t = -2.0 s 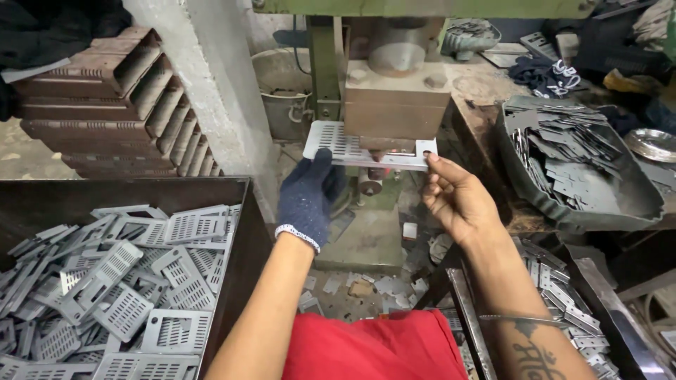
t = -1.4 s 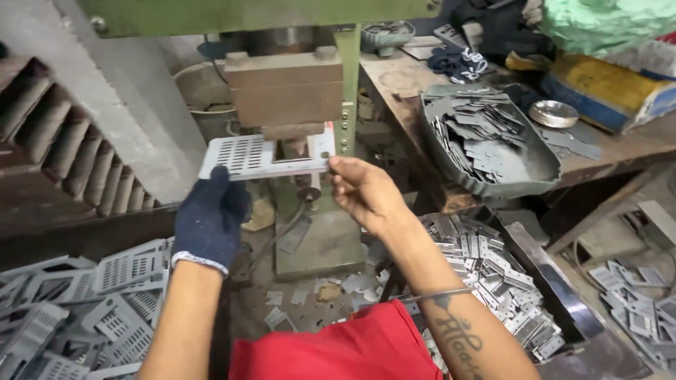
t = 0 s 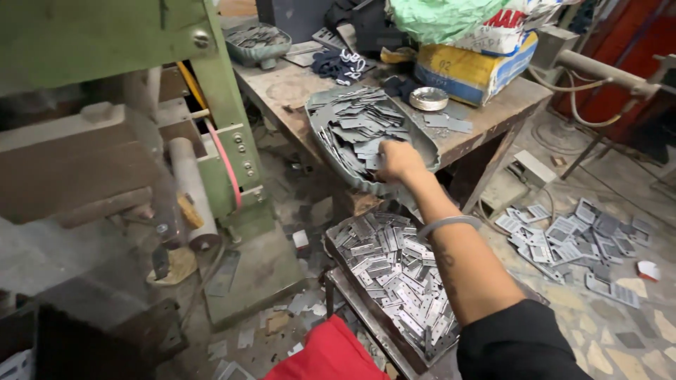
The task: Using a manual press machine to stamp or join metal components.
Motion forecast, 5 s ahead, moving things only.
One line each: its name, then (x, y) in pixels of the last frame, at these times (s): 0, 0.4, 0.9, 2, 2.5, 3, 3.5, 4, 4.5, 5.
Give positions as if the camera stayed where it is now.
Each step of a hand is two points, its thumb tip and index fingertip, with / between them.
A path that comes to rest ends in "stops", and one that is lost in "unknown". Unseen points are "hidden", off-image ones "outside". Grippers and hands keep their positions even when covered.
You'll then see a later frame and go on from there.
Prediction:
grey slotted metal panel: hidden hidden hidden (333, 269) (333, 270) (329, 269) (285, 258) (175, 224) (179, 225) (174, 217)
small flat grey metal cover plate: (370, 151) (379, 151) (292, 298) (330, 292) (327, 293) (323, 293) (286, 283) (177, 239) (178, 238) (175, 230)
right hand: (378, 179)/(381, 154) (383, 151)/(387, 149) (306, 286)/(309, 275) (350, 273)/(354, 264) (351, 277)/(351, 269) (348, 278)/(348, 269) (312, 261)/(311, 246) (205, 210)/(212, 206) (201, 207)/(207, 203) (198, 202)/(206, 198)

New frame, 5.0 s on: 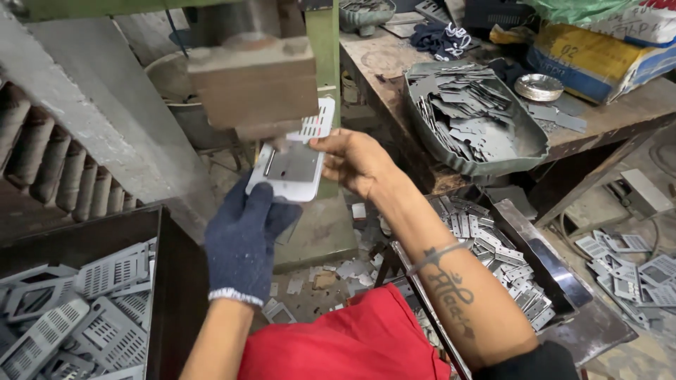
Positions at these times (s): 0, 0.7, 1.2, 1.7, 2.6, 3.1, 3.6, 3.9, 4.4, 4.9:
grey slotted metal panel: (295, 151) (295, 150) (299, 143) (312, 128) hidden hidden hidden hidden hidden hidden
small flat grey metal cover plate: (294, 163) (294, 162) (296, 154) (307, 146) hidden hidden hidden hidden hidden hidden
grey slotted metal panel: hidden hidden hidden hidden hidden hidden (243, 246) (376, 239) (385, 233) (383, 239)
small steel hinge: hidden hidden hidden hidden hidden hidden (521, 292) (483, 244) (408, 249) (398, 261)
left hand: (261, 190)/(259, 170) (263, 185)/(261, 166) (265, 175)/(263, 160) (267, 177)/(272, 163) (200, 296)/(212, 280) unknown
right hand: (313, 143)/(320, 141) (314, 138)/(318, 133) (319, 134)/(318, 126) (335, 127)/(336, 123) (536, 295)/(543, 280) (516, 307)/(519, 283) (515, 286)/(527, 280) (491, 245)/(492, 246) (416, 256)/(415, 242) (404, 275)/(401, 263)

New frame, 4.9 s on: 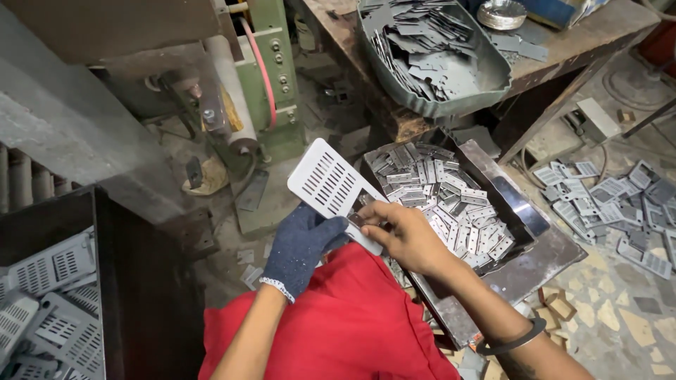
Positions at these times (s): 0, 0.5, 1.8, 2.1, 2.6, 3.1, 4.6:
grey slotted metal panel: (340, 195) (325, 188) (236, 196) (168, 130) (165, 90) (171, 97) (160, 97)
small steel hinge: (358, 216) (347, 203) (278, 204) (211, 136) (201, 92) hidden hidden
left hand: (338, 221)/(340, 206) (317, 208)/(319, 193) (240, 229)/(227, 199) (163, 163)/(163, 144) (155, 110)/(159, 115) (142, 118)/(162, 130) (113, 109)/(120, 119)
right hand: (365, 230)/(361, 218) (385, 212)/(385, 201) (330, 208)/(320, 202) (263, 137)/(262, 140) (248, 91)/(253, 95) (250, 94)/(254, 97) (245, 102)/(250, 107)

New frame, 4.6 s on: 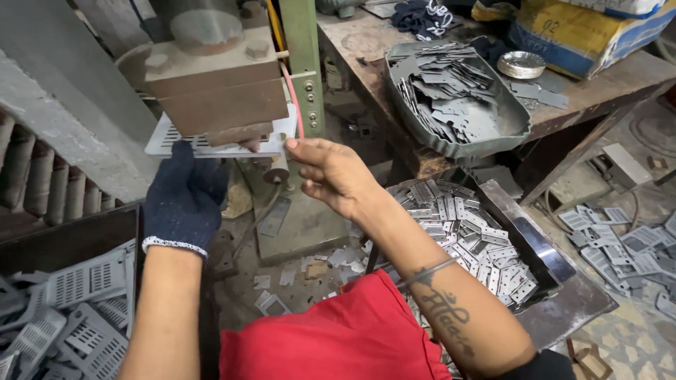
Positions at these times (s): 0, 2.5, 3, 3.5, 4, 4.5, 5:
grey slotted metal panel: (220, 137) hidden hidden (344, 269) (360, 220) stops
small steel hinge: hidden hidden hidden (330, 288) (344, 240) hidden hidden
small flat grey metal cover plate: hidden (459, 105) (453, 107) (455, 121) (365, 245) stops
right hand: (294, 144)/(297, 148) (462, 104)/(470, 96) (456, 124)/(458, 107) (473, 117)/(476, 114) (385, 231)/(385, 234) (388, 226)/(397, 209) (389, 223)/(386, 215)

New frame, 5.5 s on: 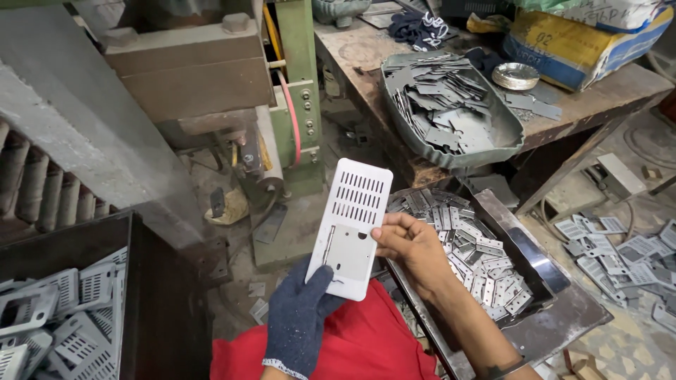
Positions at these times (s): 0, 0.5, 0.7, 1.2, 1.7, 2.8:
grey slotted metal panel: (350, 228) (291, 175) (261, 159) (257, 153) (254, 145) (261, 138)
small flat grey metal cover plate: (350, 252) (296, 194) (267, 174) (261, 169) (259, 156) (266, 149)
left hand: (324, 270)/(330, 254) (268, 219)/(271, 199) (240, 199)/(244, 186) (232, 194)/(235, 186) (235, 195)/(224, 172) (241, 182)/(235, 165)
right hand: (378, 231)/(374, 224) (327, 168)/(322, 162) (292, 147)/(295, 146) (283, 140)/(288, 142) (283, 130)/(283, 133) (293, 122)/(289, 121)

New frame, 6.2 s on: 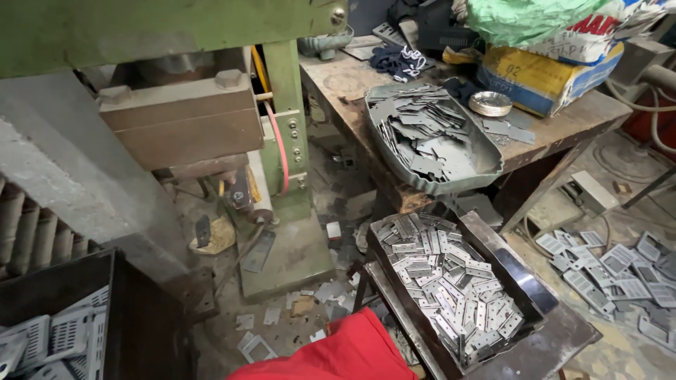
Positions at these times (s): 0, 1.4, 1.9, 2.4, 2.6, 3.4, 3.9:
grey slotted metal panel: hidden hidden hidden (289, 273) (320, 257) (342, 288) (320, 309)

